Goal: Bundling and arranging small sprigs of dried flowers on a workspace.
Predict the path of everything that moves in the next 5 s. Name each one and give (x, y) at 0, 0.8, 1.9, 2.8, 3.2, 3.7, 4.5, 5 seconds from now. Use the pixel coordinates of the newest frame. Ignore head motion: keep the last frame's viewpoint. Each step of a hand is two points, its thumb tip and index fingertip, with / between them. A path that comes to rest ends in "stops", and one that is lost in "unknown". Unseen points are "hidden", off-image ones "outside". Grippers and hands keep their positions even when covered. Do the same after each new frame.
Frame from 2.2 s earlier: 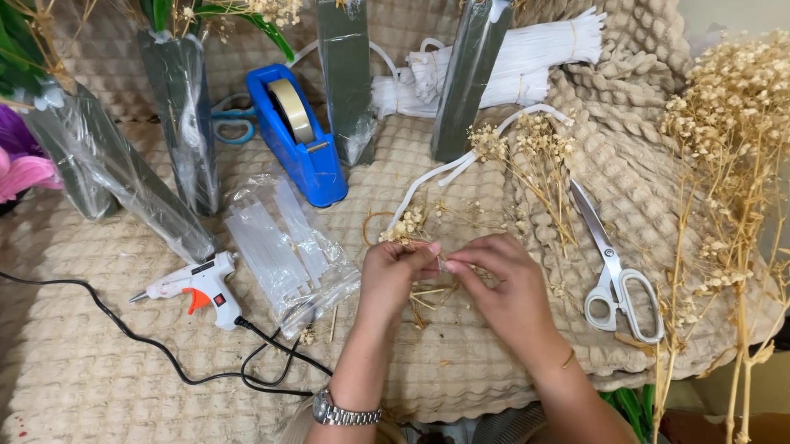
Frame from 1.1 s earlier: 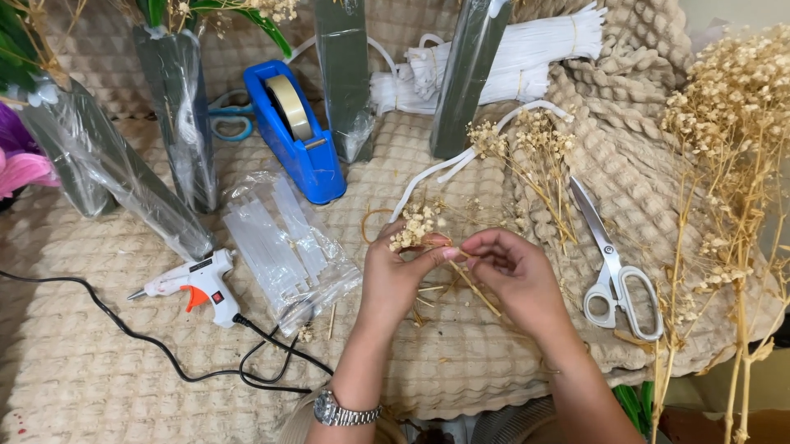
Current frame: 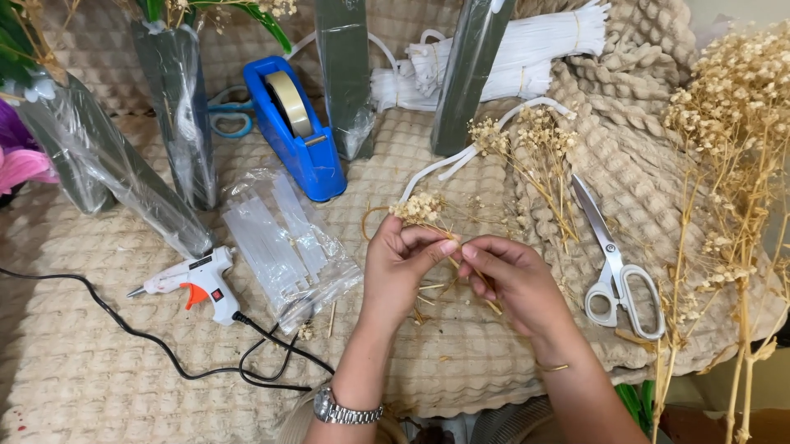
dried flower sprig with a full cream head: (449, 247) (448, 239) (459, 242) (468, 232) (435, 231) (441, 229) (464, 236) (448, 231)
left hand: (454, 247)/(424, 231) (452, 246)/(424, 212) (459, 253)/(438, 207) (465, 255)/(444, 213) (462, 246)/(424, 219) (440, 233)/(408, 201) (459, 254)/(451, 231) (465, 252)/(453, 238)
right hand: (469, 253)/(461, 255) (463, 259)/(454, 259) (469, 255)/(464, 252) (474, 249)/(470, 243) (453, 253)/(464, 252) (450, 257)/(451, 246) (477, 247)/(472, 240) (464, 249)/(471, 238)

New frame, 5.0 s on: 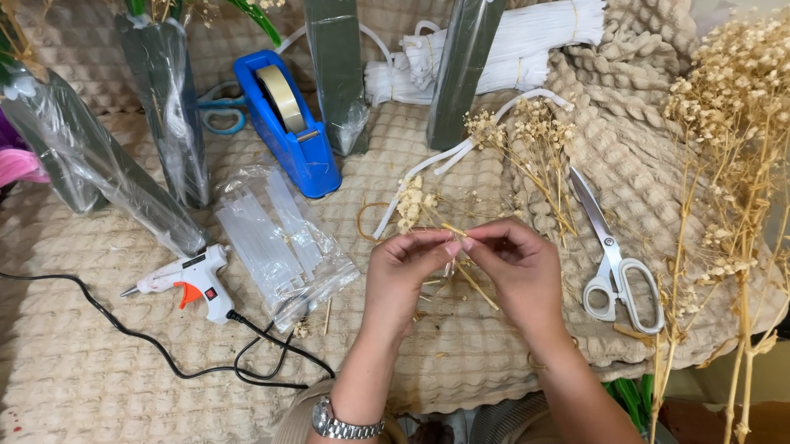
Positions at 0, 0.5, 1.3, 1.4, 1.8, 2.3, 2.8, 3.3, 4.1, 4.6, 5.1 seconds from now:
dried flower sprig with a full cream head: (444, 229) (433, 217) (421, 219) (424, 215) (425, 215) (429, 214) (566, 154) (575, 159) stops
sparse dried flower sprig with a straight stem: hidden hidden hidden hidden hidden hidden (473, 276) (473, 276) (473, 276) (471, 274) (433, 228)
left hand: (461, 250)/(449, 236) (437, 228)/(430, 217) (424, 223)/(387, 199) (428, 225)/(389, 202) (432, 229)/(399, 199) (424, 226)/(408, 193) (397, 218)/(374, 195) (358, 215)/(349, 197) (357, 207)/(352, 208) (302, 203)/(293, 193) (423, 223)/(405, 205)
right hand: (460, 247)/(467, 235) (449, 252)/(450, 233) (448, 264)/(436, 250) (448, 267)/(441, 254) (440, 268)/(449, 260) (444, 272)/(448, 263) (574, 203)/(588, 194) (498, 231)/(503, 213) (466, 250)/(462, 236) (462, 277)/(464, 264) (462, 239)/(444, 233)

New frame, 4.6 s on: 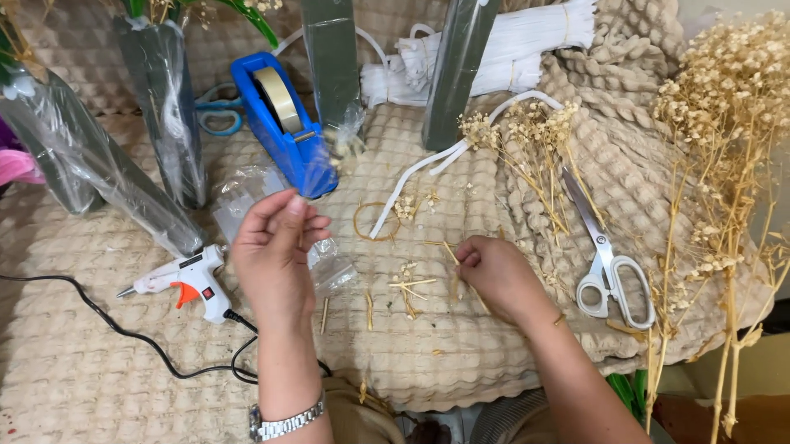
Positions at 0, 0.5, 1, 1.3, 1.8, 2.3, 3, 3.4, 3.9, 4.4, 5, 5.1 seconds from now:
sparse dried flower sprig with a straight stem: (467, 274) (429, 228) (433, 219) (426, 222) (384, 213) (437, 227) (439, 238) (320, 205) (297, 200) (297, 206) (274, 213) (276, 210)
piece of clear tape: hidden hidden hidden hidden hidden hidden hidden hidden hidden (306, 154) (306, 162) (313, 173)
left hand: (299, 204)/(290, 194) (419, 223)/(401, 205) (440, 228)/(411, 201) (428, 223)/(402, 197) (375, 208)/(350, 189) (441, 232)/(424, 206) (445, 243)/(435, 218) (328, 207)/(300, 190) (304, 201)/(278, 197) (308, 204)/(284, 203) (284, 210)/(257, 211) (287, 206)/(260, 207)
right hand: (459, 277)/(460, 264) (458, 239)/(440, 233) (451, 245)/(451, 231) (453, 246)/(454, 225) (461, 244)/(457, 229) (448, 250)/(447, 239) (450, 252)/(453, 246) (369, 162)/(372, 156) (290, 127)/(310, 130) (312, 165)/(320, 160) (310, 167)/(316, 166) (316, 176)/(323, 175)

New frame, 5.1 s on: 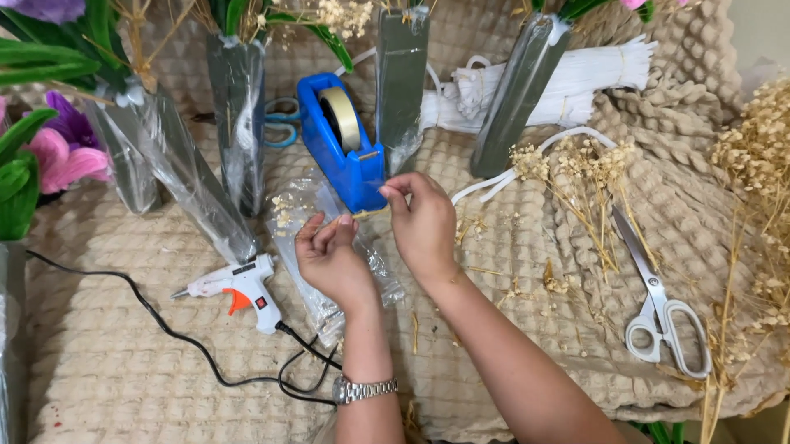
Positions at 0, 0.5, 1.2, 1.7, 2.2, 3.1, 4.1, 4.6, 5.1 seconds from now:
sparse dried flower sprig with a straight stem: (339, 220) (453, 227) (438, 226) (464, 238) (481, 241) (471, 247) (622, 194) (612, 192) hidden
small bunch of dried flower bits: hidden hidden hidden hidden hidden (566, 279) (566, 279) (548, 276) (539, 243)
short forked dried twig: (453, 307) (453, 307) (453, 307) (453, 307) (453, 307) (453, 307) (453, 307) (456, 300) (454, 271)
piece of clear tape: (377, 185) (459, 230) hidden hidden hidden hidden hidden hidden hidden
left hand: (346, 215)/(319, 214) (452, 230)/(426, 220) (444, 226)/(414, 209) (474, 245)/(454, 215) (482, 261)/(476, 228) (482, 260)/(459, 211) (470, 263)/(451, 232) (449, 308)/(451, 297) (449, 289)/(445, 282)
right hand: (379, 189)/(386, 188) (467, 237)/(473, 235) (469, 261)/(478, 257) (466, 262)/(473, 248) (486, 256)/(481, 257) (483, 271)/(475, 279) (629, 229)/(641, 213) (568, 291)/(565, 287) (539, 254)/(540, 246)

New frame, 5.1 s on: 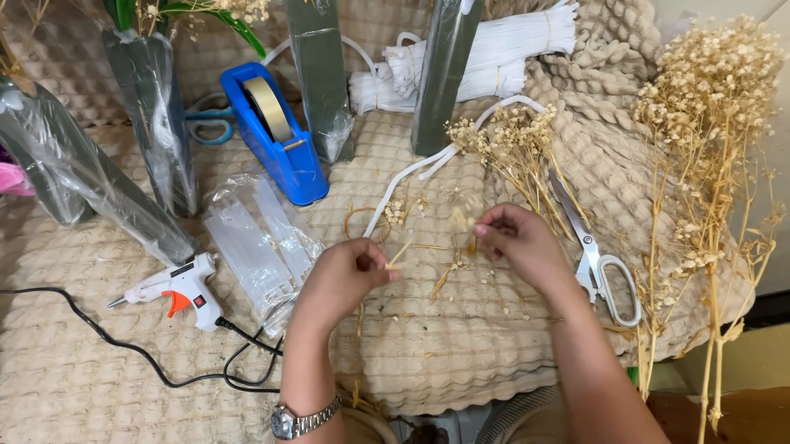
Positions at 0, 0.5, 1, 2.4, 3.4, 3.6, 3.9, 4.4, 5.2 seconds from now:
small bunch of dried flower bits: (467, 223) (403, 204) (435, 166) (349, 209) (290, 208) (296, 207) (297, 208) (366, 220) (357, 219)
short forked dried twig: (395, 259) (379, 288) (369, 281) (369, 281) (369, 281) (360, 286) (364, 250) (397, 239) hidden
left hand: (387, 277)/(384, 271) (366, 306)/(365, 301) (364, 274)/(355, 248) (376, 219)/(371, 227) (315, 219)/(313, 221) (320, 221)/(319, 221) (324, 222)/(322, 219) (387, 233)/(380, 224) (385, 228)/(378, 231)
right hand: (478, 234)/(479, 226) (412, 198)/(408, 197) (442, 184)/(454, 176) (438, 279)/(433, 279) (429, 225)/(430, 209) (370, 269)/(363, 260) (395, 240)/(391, 230) (419, 212)/(411, 209) (446, 222)/(457, 221)

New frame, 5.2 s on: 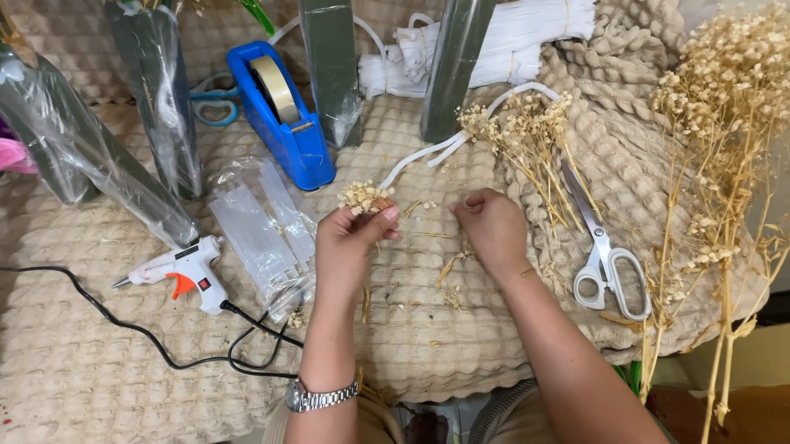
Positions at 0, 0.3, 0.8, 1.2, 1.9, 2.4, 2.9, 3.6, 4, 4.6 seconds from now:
small bunch of dried flower bits: (367, 202) (393, 211) (385, 206) (418, 236) (476, 250) (438, 227) (436, 250) (411, 244) stops
long bare dried stem: hidden hidden hidden hidden hidden hidden hidden (470, 337) (461, 296) (494, 316)
left hand: (395, 212)/(388, 215) (419, 222)/(413, 223) (409, 221)/(401, 218) (429, 257)/(415, 236) (485, 273)/(466, 254) (444, 255)/(430, 231) (427, 276)/(415, 241) (423, 275)/(424, 263) (481, 307)/(478, 297) (495, 322)/(500, 316)
right hand: (455, 209)/(466, 208) (443, 209)/(442, 203) (547, 285)/(549, 265) (550, 275)/(551, 266) (495, 259)/(509, 247) (466, 347)/(467, 344) (387, 410)/(384, 402) (443, 368)/(435, 373) (466, 326)/(470, 313) (501, 307)/(505, 297)

